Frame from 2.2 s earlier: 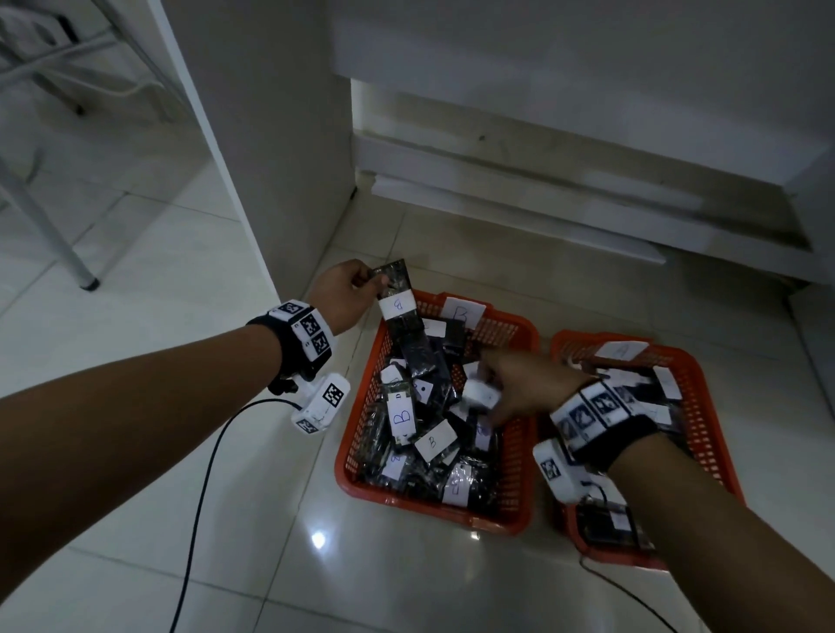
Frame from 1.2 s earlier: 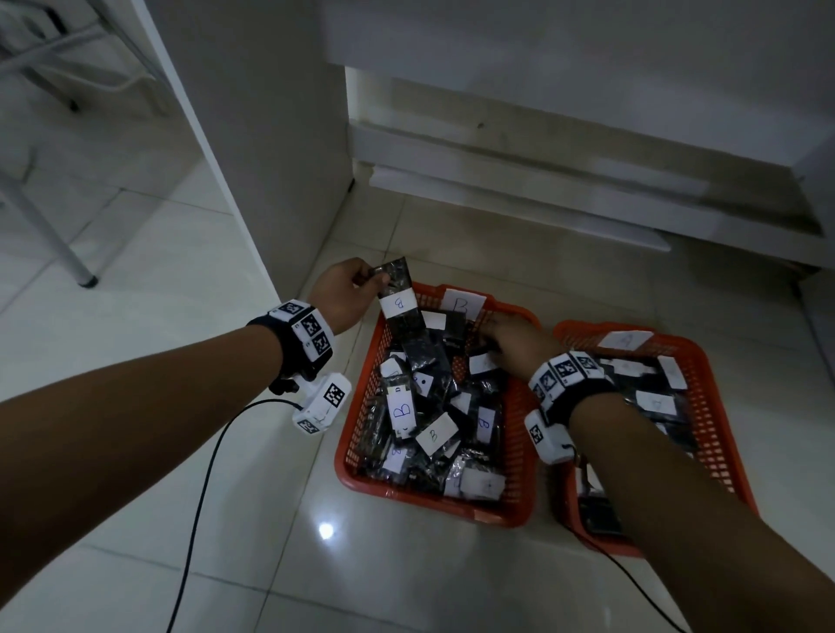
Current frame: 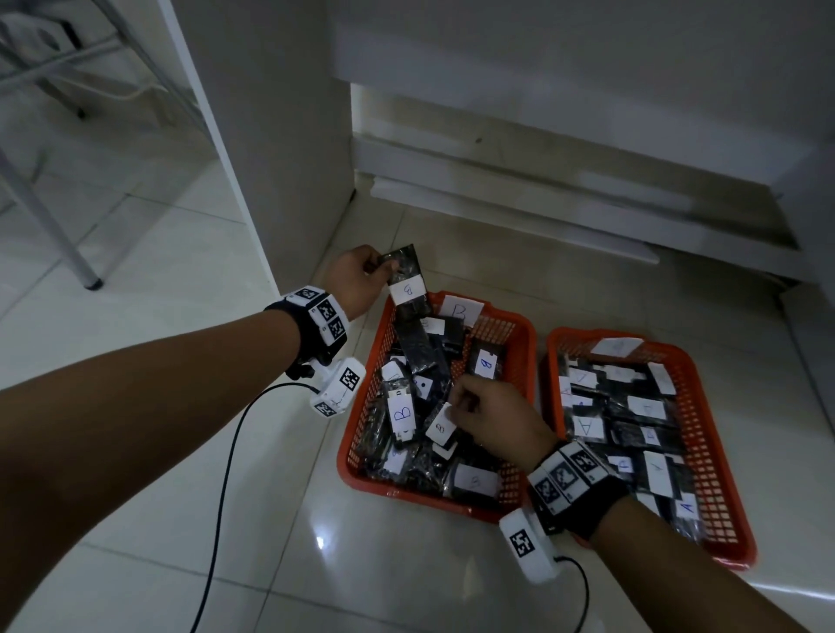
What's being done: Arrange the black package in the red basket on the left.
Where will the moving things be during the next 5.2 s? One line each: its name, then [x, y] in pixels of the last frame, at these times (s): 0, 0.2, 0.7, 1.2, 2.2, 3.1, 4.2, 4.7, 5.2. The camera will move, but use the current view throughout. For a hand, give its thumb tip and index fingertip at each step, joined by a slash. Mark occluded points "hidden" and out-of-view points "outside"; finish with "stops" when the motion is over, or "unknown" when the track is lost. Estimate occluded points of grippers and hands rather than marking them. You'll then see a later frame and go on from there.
black package with white B label: [407, 286] [404, 278] [376, 272] [380, 274] [412, 278] [400, 279] stops
black package with wide white label: [441, 426] [417, 440] [400, 458] stops
black package with white label: [437, 328] [437, 328] [434, 326] [463, 323] [478, 357] hidden hidden hidden hidden
small black package with white label: hidden hidden hidden hidden hidden hidden [481, 331] [464, 352] [463, 355]
left hand: [392, 262]/[381, 275] [387, 256]/[377, 268] [356, 250]/[349, 263] [361, 252]/[353, 266] [396, 255]/[389, 270] [384, 257]/[376, 269] [381, 260]/[374, 272] stops
right hand: [448, 413]/[454, 410] [429, 422]/[433, 424] [446, 326]/[458, 332] [488, 332]/[490, 336] [503, 374]/[498, 374] [459, 356]/[466, 368] [470, 329]/[504, 333] [470, 355]/[476, 344] [465, 356]/[472, 336]

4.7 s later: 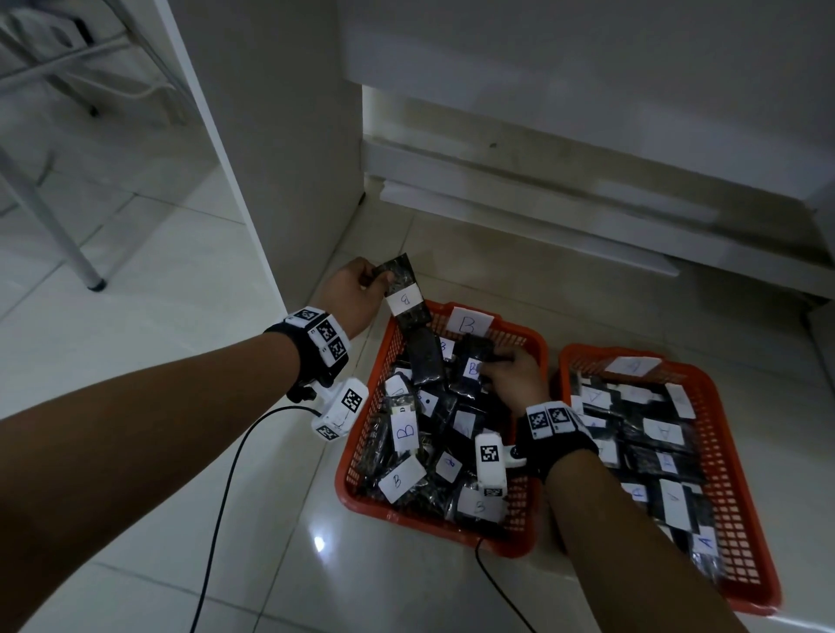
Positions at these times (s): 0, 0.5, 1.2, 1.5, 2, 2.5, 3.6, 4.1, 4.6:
black package with white B label: [403, 296] [407, 296] [406, 293] [408, 294] [406, 297] [408, 294] [420, 297] stops
plain black package: [425, 358] [425, 358] [425, 358] [425, 358] [425, 358] [423, 351] [511, 373] hidden hidden
left hand: [386, 273]/[378, 286] [391, 272]/[383, 286] [387, 271]/[380, 281] [390, 271]/[382, 282] [388, 273]/[381, 285] [391, 269]/[382, 282] [405, 273]/[395, 285] stops
right hand: [478, 370]/[485, 359] [473, 371]/[480, 351] [478, 410]/[481, 365] [469, 396]/[471, 360] [461, 412]/[454, 353] [417, 372]/[438, 364] [493, 400]/[519, 373] [512, 398]/[516, 369] [517, 381]/[514, 372]

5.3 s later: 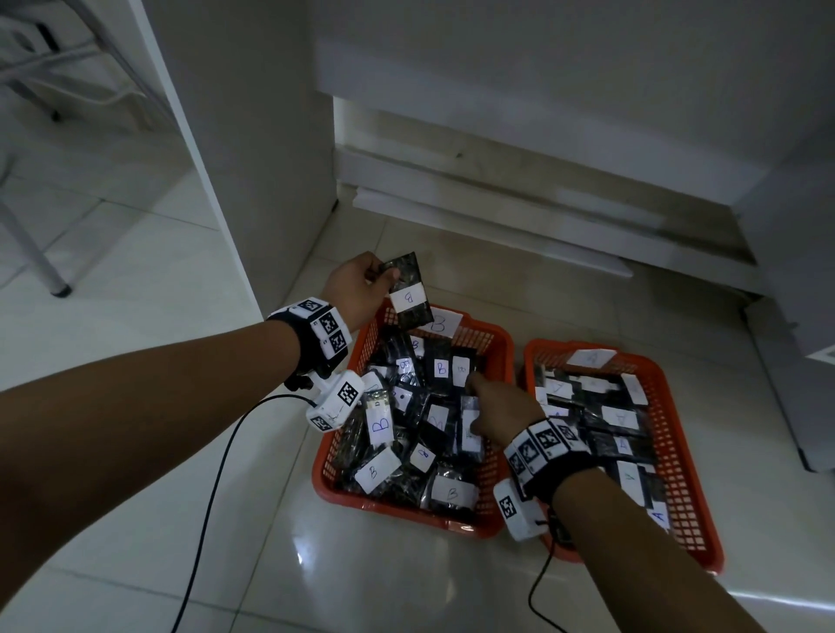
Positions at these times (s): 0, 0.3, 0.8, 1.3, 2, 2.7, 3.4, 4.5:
black package with white B label: [407, 295] [391, 288] [391, 289] [387, 286] [407, 378] [383, 302] [356, 290] [348, 293]
black package with dotted B label: [402, 398] [402, 398] [402, 398] [418, 386] [492, 344] [455, 402] hidden [453, 418]
shiny black package with white label: hidden hidden hidden hidden hidden [410, 362] [405, 361] [388, 374]
left hand: [394, 271]/[384, 280] [376, 265]/[367, 276] [377, 267]/[367, 278] [370, 264]/[360, 274] [410, 348]/[397, 352] [367, 271]/[363, 283] [336, 261]/[335, 272] [328, 263]/[328, 273]
right hand: [477, 425]/[473, 393] [485, 406]/[474, 397] [474, 404]/[474, 394] [434, 394]/[436, 393] [506, 359]/[512, 365] [479, 383]/[472, 387] [413, 369]/[422, 371] [449, 353]/[454, 353]

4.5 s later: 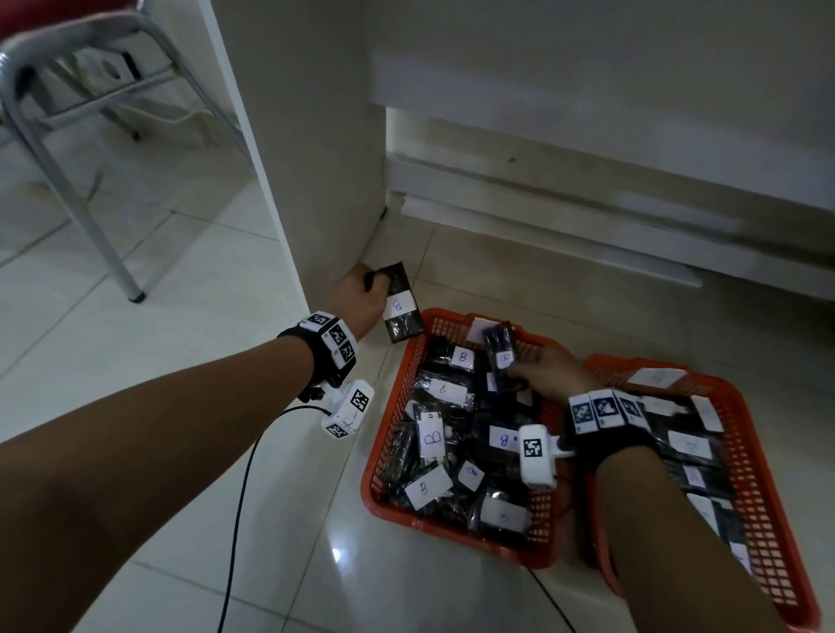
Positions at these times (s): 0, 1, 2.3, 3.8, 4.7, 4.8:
narrow package with long white B label: [431, 437] [519, 382] stops
small black package with white label: [501, 350] [492, 382] stops
left hand: [380, 274]/[379, 284] [396, 272]/[393, 283] [391, 277]/[389, 287] [397, 275]/[395, 286] [395, 272]/[393, 283] [389, 271]/[387, 280]
right hand: [502, 368]/[507, 368] [529, 352]/[534, 357] [442, 393]/[443, 401] [390, 433]/[416, 412] [391, 438]/[405, 443] [398, 433]/[405, 453]

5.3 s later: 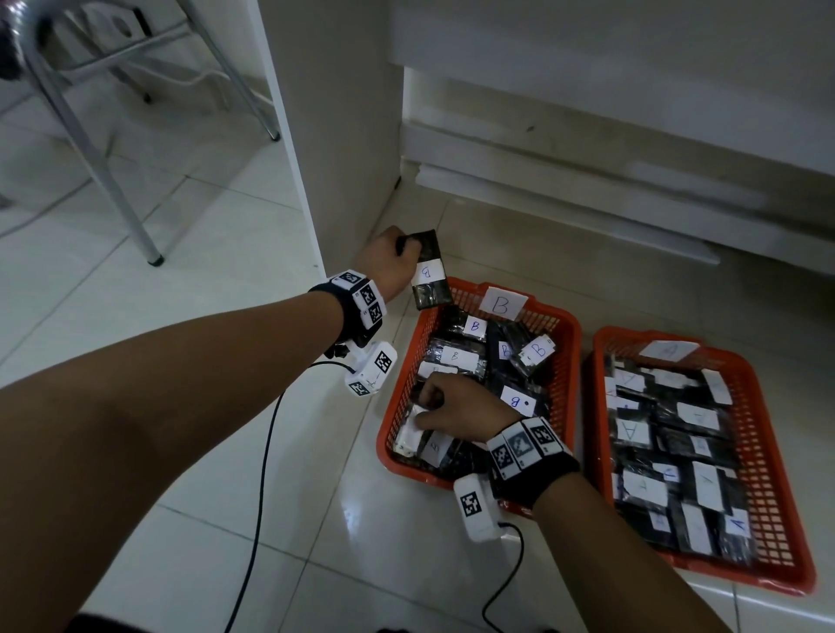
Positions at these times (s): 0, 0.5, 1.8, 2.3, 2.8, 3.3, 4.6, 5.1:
black package with white B label: [428, 270] [427, 270] [435, 270] [435, 273] [433, 273] [434, 275] [445, 279] [437, 277]
black package with wide white label: [437, 448] [437, 448] [482, 374] [498, 346] stops
left hand: [411, 238]/[407, 249] [411, 237]/[407, 248] [419, 236]/[415, 247] [420, 241]/[415, 251] [418, 239]/[413, 250] [419, 241]/[414, 252] [432, 246]/[425, 258] [424, 244]/[417, 256]
right hand: [415, 424]/[424, 408] [407, 425]/[422, 406] [498, 354]/[495, 361] [444, 421]/[462, 404] [448, 436]/[456, 416] [451, 429]/[456, 419] [481, 465]/[474, 403] [474, 438]/[484, 413]

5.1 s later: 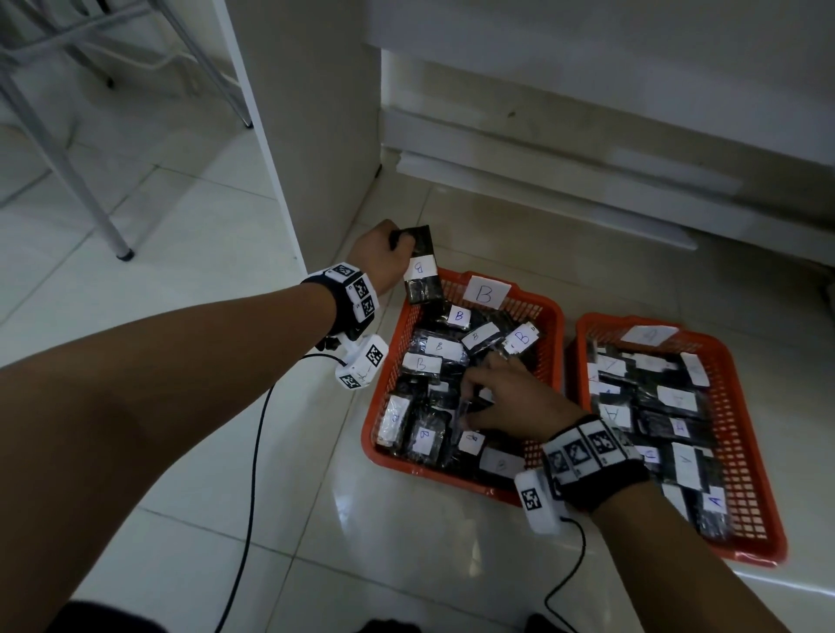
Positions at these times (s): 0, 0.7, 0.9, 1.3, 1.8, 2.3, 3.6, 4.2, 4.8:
black package with white B label: [419, 266] [387, 257] [395, 258] [407, 262] [403, 261] [411, 264] stops
long shiny black package: [467, 407] [461, 328] [443, 355] [435, 384] [436, 379] [436, 385] stops
black package with small B label: [457, 316] [457, 316] [457, 316] [457, 316] [457, 316] [457, 316] [457, 316] [435, 316] [446, 315]
left hand: [405, 233]/[399, 245] [369, 225]/[365, 238] [377, 227]/[372, 239] [390, 229]/[387, 242] [388, 228]/[382, 240] [395, 231]/[389, 242] stops
right hand: [459, 428]/[468, 402] [487, 332]/[491, 328] [472, 362]/[479, 355] [463, 384]/[461, 379] [466, 377]/[463, 378] [463, 382]/[462, 385] [437, 356]/[453, 353] [431, 351]/[446, 325] [437, 367]/[451, 354]

